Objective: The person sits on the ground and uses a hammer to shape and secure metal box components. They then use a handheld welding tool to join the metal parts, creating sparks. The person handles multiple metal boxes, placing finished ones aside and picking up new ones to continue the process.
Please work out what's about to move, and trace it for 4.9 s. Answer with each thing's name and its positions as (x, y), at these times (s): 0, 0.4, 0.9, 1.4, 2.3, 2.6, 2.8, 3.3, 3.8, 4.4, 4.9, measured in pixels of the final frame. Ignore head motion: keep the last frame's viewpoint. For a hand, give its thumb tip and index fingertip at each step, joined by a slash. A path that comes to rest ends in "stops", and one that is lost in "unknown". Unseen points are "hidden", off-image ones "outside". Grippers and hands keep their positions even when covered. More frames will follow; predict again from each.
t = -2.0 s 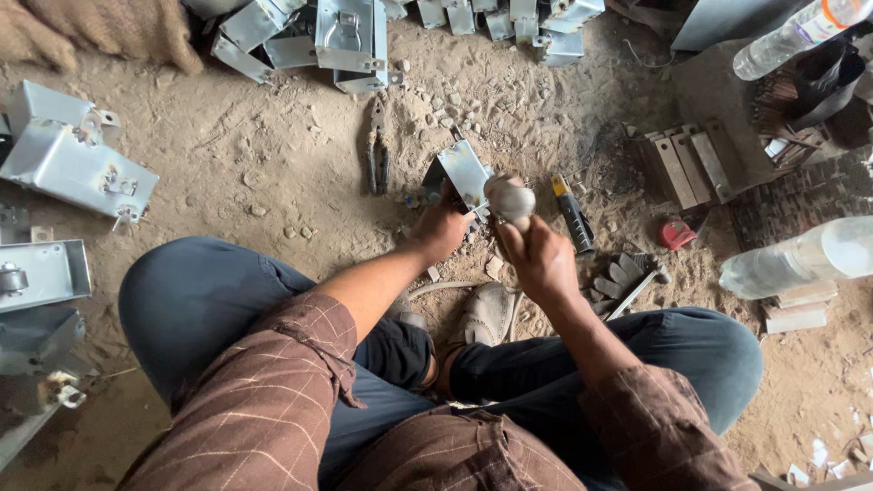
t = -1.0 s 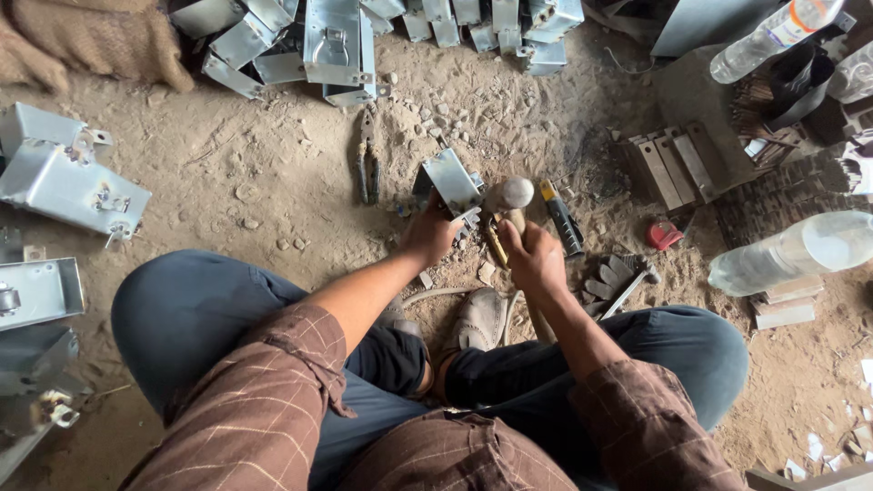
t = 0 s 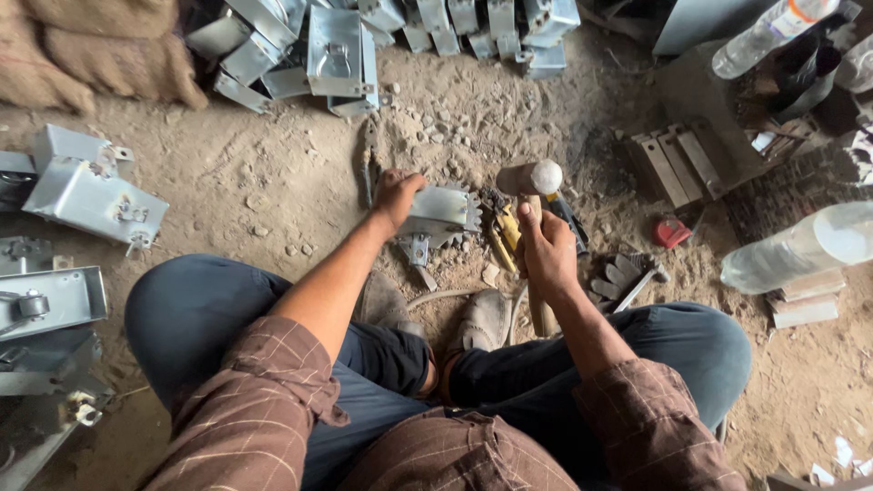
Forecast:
hammer with wooden handle: (532, 205) (518, 218) (493, 218) (503, 211) (517, 203) (527, 198) (537, 198) (534, 203) (498, 231) (494, 234) (492, 235)
galvanized metal box: (436, 213) (434, 210) (435, 210) (439, 214) (433, 216) (414, 227) (419, 204) (442, 173) stops
left hand: (420, 182)/(417, 196) (423, 179)/(422, 192) (427, 181)/(418, 195) (430, 182)/(420, 196) (451, 206)/(439, 196) (441, 220)/(438, 216) (433, 180)/(434, 182) (459, 219)/(452, 218) (459, 228)/(458, 235) stops
right hand: (524, 206)/(521, 234) (505, 223)/(502, 236) (484, 220)/(492, 241) (500, 208)/(494, 230) (510, 199)/(512, 235) (523, 198)/(520, 231) (532, 196)/(529, 229) (528, 201)/(524, 233) (497, 228)/(499, 261) (485, 230)/(490, 248) (490, 233)/(497, 263)

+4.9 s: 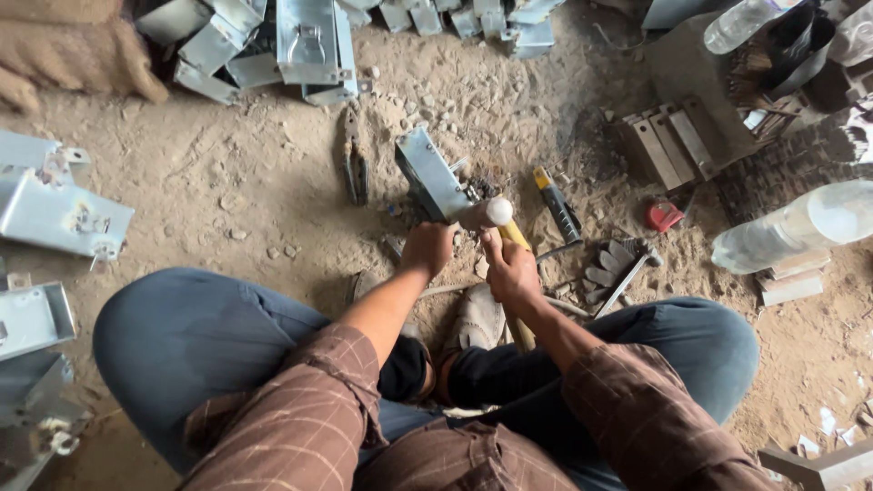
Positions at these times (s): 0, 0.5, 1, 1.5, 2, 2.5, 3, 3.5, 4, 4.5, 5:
hammer with wooden handle: (491, 235) (487, 235) (483, 237) (485, 241) (496, 241) (504, 235) (505, 230) (534, 217) (538, 223) (536, 220) (530, 210)
galvanized metal box: (431, 175) (433, 170) (436, 167) (436, 169) (437, 178) (436, 178) (433, 176) (440, 169) (434, 168) (435, 220) (448, 206)
left hand: (452, 227)/(453, 234) (453, 228)/(452, 236) (454, 230)/(451, 240) (453, 234)/(452, 241) (457, 229)/(454, 238) (455, 232)/(453, 241) (458, 227)/(448, 241) (467, 207)/(467, 203) (401, 133)/(422, 142) (445, 226)/(452, 198) (458, 213)/(453, 182)
right hand: (489, 234)/(497, 264) (478, 240)/(496, 258) (472, 246)/(494, 252) (471, 247)/(489, 256) (484, 240)/(497, 257) (496, 231)/(503, 250) (501, 227)/(501, 265) (531, 211)/(523, 242) (535, 220)/(526, 249) (533, 217)/(525, 249) (528, 210)/(519, 234)

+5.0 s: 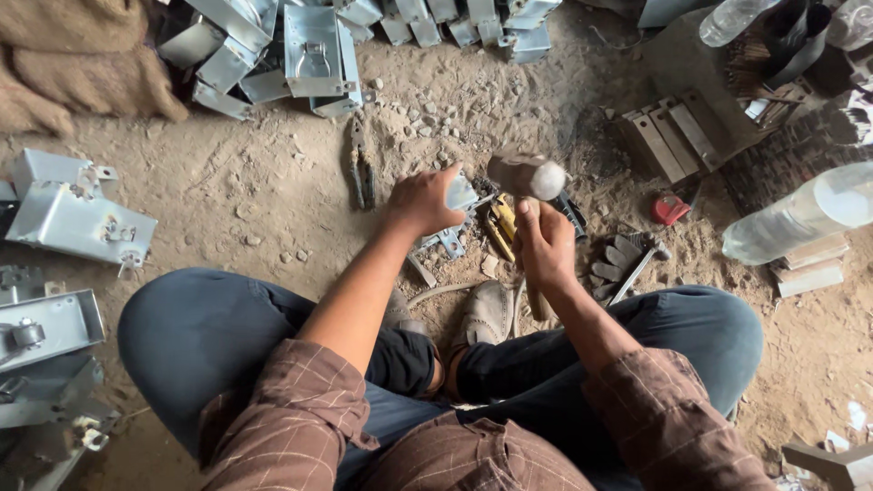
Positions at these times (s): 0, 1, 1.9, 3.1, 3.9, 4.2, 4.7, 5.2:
hammer with wooden handle: (529, 203) (515, 198) (528, 192) (543, 184) (494, 224) (492, 222) (512, 215) (494, 232)
galvanized metal box: (450, 205) (450, 206) (461, 204) (408, 203) (424, 219) (434, 216) (439, 214) (441, 218)
left hand: (460, 211)/(453, 182) (458, 219)/(454, 196) (460, 219)/(463, 181) (374, 160)/(373, 172) (414, 192)/(405, 187) (441, 223)/(431, 194) (450, 241)/(442, 201) (453, 239)/(444, 198)
right hand: (527, 202)/(520, 227) (506, 200)/(509, 226) (527, 189)/(520, 218) (538, 184)/(531, 218) (484, 227)/(496, 258) (485, 222)/(495, 256) (505, 218)/(501, 231) (484, 233)/(499, 249)

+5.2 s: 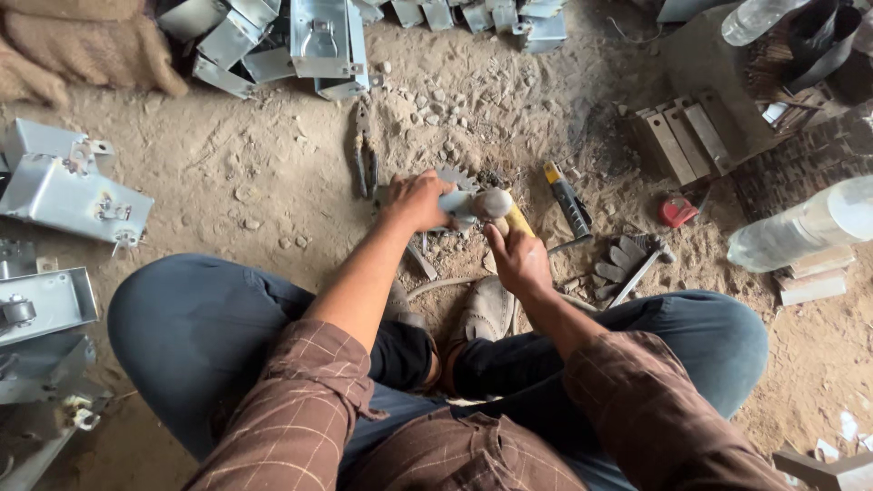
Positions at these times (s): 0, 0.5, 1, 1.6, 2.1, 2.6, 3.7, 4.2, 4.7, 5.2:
hammer with wooden handle: (498, 224) (505, 206) (499, 204) (553, 196) (524, 197) (506, 200) (493, 207) (498, 204) (483, 213) (486, 211)
galvanized metal box: (445, 207) (445, 209) (445, 208) (458, 162) (443, 165) stops
left hand: (456, 229)/(449, 187) (458, 230)/(451, 189) (454, 229)/(450, 195) (459, 197)/(448, 159) (467, 194)/(458, 205) (471, 199)/(461, 203) (467, 198)/(462, 201) (465, 200)/(457, 204) (464, 203)/(457, 206) (461, 206)/(454, 212)
right hand: (488, 224)/(502, 241) (498, 207)/(506, 231) (491, 206)/(503, 232) (542, 192)/(541, 227) (515, 198)/(519, 227) (493, 203)/(509, 222) (483, 213)/(491, 227) (484, 208)/(489, 216) (479, 223)/(494, 241) (472, 222)/(486, 232)

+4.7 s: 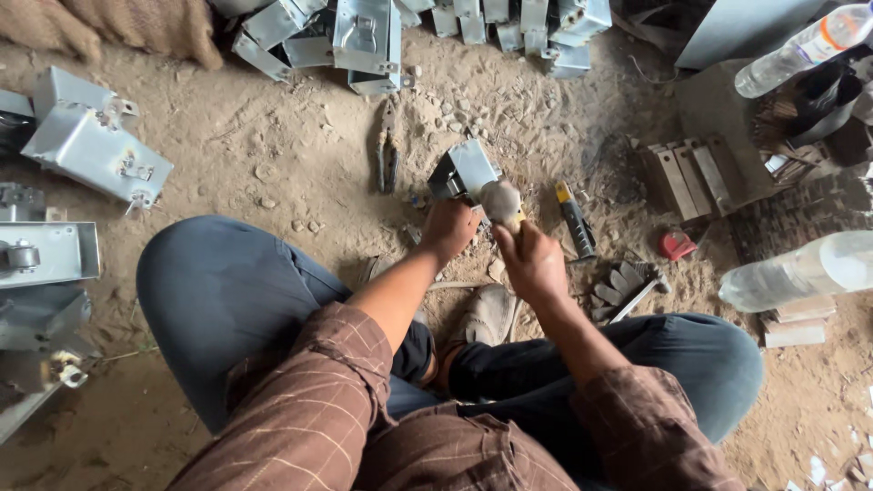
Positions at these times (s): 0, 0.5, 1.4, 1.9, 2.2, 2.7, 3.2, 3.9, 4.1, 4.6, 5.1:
hammer with wooden handle: (507, 221) (512, 220) (513, 217) (514, 216) (520, 211) (510, 201) (510, 199) (516, 214) (514, 213) (530, 218) (558, 223)
galvanized metal box: (464, 173) (463, 172) (463, 172) (463, 173) (462, 173) (458, 161) (456, 156) (464, 165) (462, 170) (466, 177) (456, 212)
left hand: (485, 210)/(478, 212) (481, 213)/(473, 218) (486, 210)/(484, 204) (485, 209)/(479, 210) (484, 210)/(483, 205) (481, 199)/(473, 189) (476, 194)/(473, 189) (485, 199)/(484, 197) (485, 203)/(481, 192) (490, 203)/(478, 192) (453, 169)/(441, 190)
right hand: (502, 231)/(514, 251) (497, 228)/(508, 241) (501, 224)/(517, 245) (498, 225)/(519, 238) (512, 219)/(509, 236) (501, 209)/(513, 233) (499, 212)/(510, 232) (501, 222)/(512, 231) (507, 221)/(513, 235) (520, 221)/(519, 237) (547, 223)/(536, 235)

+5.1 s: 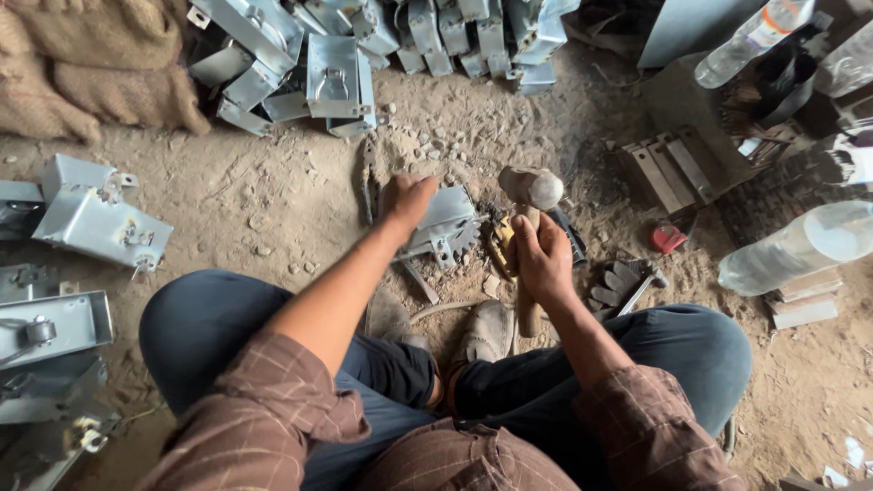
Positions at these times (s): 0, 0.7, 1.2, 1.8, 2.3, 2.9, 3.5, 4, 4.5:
hammer with wooden handle: (529, 215) (490, 225) (504, 208) (519, 213) (520, 212) (528, 209) (508, 222) (493, 243) (495, 242)
galvanized metal box: (439, 221) (437, 216) (442, 215) (442, 216) (427, 218) (445, 152) (442, 186) stops
left hand: (430, 181)/(423, 202) (441, 181)/(441, 194) (447, 185)/(438, 204) (442, 184)/(443, 194) (455, 199)/(440, 193) (450, 163)/(446, 151) (463, 232)/(459, 229) (455, 237)/(453, 247) (459, 234)/(452, 249)
right hand: (518, 217)/(512, 230) (486, 223)/(488, 243) (497, 211)/(498, 238) (512, 212)/(510, 239) (512, 211)/(507, 242) (517, 207)/(510, 235) (505, 218)/(501, 252) (491, 241)/(495, 269) (494, 237)/(495, 267)

